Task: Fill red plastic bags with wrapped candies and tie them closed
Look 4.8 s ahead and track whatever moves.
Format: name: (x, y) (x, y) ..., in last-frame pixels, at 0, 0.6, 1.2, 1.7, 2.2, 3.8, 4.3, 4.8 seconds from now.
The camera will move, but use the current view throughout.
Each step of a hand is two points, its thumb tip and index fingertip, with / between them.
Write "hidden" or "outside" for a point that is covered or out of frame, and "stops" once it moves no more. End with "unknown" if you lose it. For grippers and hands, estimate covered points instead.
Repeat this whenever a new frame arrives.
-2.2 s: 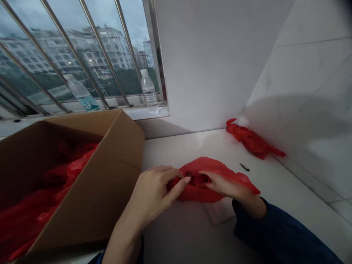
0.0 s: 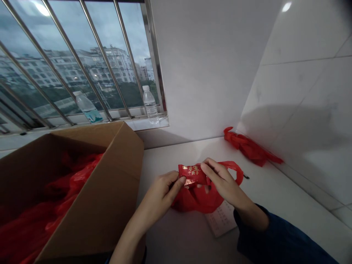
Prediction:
left hand: (186, 178)/(180, 193) (185, 176)/(182, 192) (180, 173)/(180, 171) (178, 171)/(177, 174) (184, 175)/(179, 177) (182, 194)/(190, 209) (177, 188)/(185, 204) (168, 186)/(180, 202)
right hand: (201, 165)/(202, 176) (202, 163)/(206, 177) (202, 166)/(200, 174) (204, 165)/(198, 170) (204, 163)/(196, 163) unknown

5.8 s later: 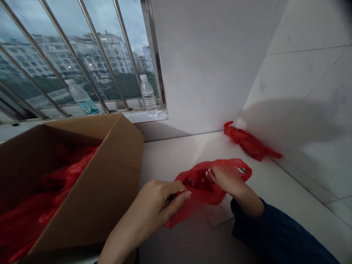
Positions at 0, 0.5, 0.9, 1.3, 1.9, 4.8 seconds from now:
red plastic bag: (199, 191) (203, 184) (196, 191) (193, 199) stops
red candy packet with white label: hidden hidden hidden (194, 184) (188, 174) hidden
left hand: (188, 191)/(182, 207) (189, 205)/(190, 215) (178, 183)/(178, 189) (184, 182)/(181, 185) (180, 170)/(173, 183) (177, 179)/(178, 183)

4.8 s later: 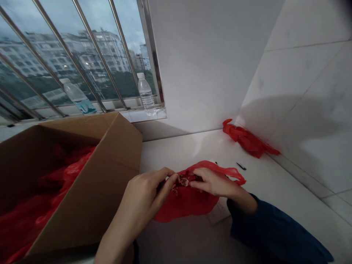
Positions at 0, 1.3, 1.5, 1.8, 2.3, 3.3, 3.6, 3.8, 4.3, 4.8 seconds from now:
red plastic bag: (190, 196) (196, 191) (199, 184) (199, 173) (196, 188) (194, 185) (194, 185) (195, 187) (190, 181) (188, 179)
left hand: (176, 178)/(177, 182) (161, 192)/(152, 172) (164, 157)/(160, 150) (168, 137)/(164, 134) (195, 168)/(190, 150) (185, 158)/(187, 151) (187, 157)/(192, 155) (189, 160)/(189, 155) (173, 153)/(165, 149) (161, 154)/(153, 153)
right hand: (190, 184)/(192, 186) (234, 163)/(236, 161) (235, 142)/(236, 145) (219, 137)/(220, 126) (191, 160)/(185, 156) (196, 163)/(191, 164) (197, 162)/(198, 162) (197, 165)/(199, 166) (211, 169)/(217, 173) (228, 179)/(237, 183)

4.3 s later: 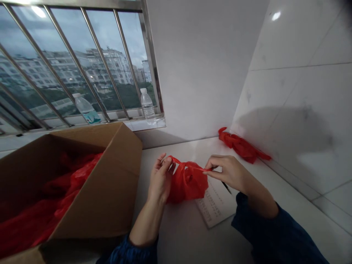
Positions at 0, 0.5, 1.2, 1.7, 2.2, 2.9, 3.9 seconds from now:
red plastic bag: (186, 183) (185, 181) (193, 188) (185, 188) stops
left hand: (172, 158)/(165, 155) (161, 159)/(154, 159) (188, 185)/(185, 171) (186, 180)/(184, 169) (187, 181)/(185, 170) (182, 178)/(179, 168) (182, 177)/(180, 169)
right hand: (205, 172)/(210, 175) (220, 181)/(228, 185) (195, 173)/(189, 164) (188, 176)/(183, 169) (189, 177)/(184, 170) (191, 175)/(185, 169) (190, 189)/(184, 172)

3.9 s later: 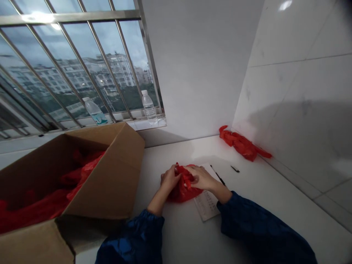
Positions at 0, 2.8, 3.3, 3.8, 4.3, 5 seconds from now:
red plastic bag: (246, 148) (246, 148) (243, 144) (253, 144) (205, 157) (194, 178)
right hand: (186, 184)/(181, 168) (208, 169)/(205, 165) (243, 149)/(245, 146) (259, 139)/(260, 140) (222, 152)/(218, 156) (199, 171)/(199, 171)

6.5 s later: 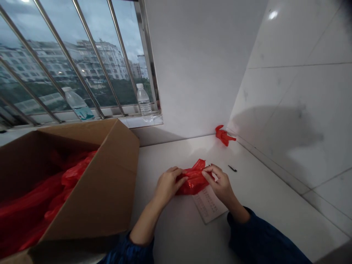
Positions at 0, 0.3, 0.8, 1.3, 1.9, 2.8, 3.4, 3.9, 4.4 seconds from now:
red plastic bag: (192, 180) (189, 180) (192, 180) (195, 174) (185, 182) (189, 183) (187, 184) (189, 193) (190, 192)
red and yellow snack packet: hidden hidden hidden hidden hidden hidden (184, 192) (188, 177) (193, 163)
left hand: (187, 176)/(189, 174) (179, 167)/(181, 167) (179, 166)/(181, 160) (175, 166)/(177, 166) (168, 170)/(174, 180) (184, 196)/(187, 193) (180, 204)/(180, 185) (172, 187)/(178, 185) (183, 181)/(185, 168)
right hand: (203, 173)/(203, 175) (208, 171)/(208, 173) (212, 169)/(211, 172) (224, 164)/(225, 174) (191, 178)/(187, 178) (195, 186)/(191, 189) (192, 190)/(183, 183) (191, 184)/(191, 184) (192, 164)/(193, 172)

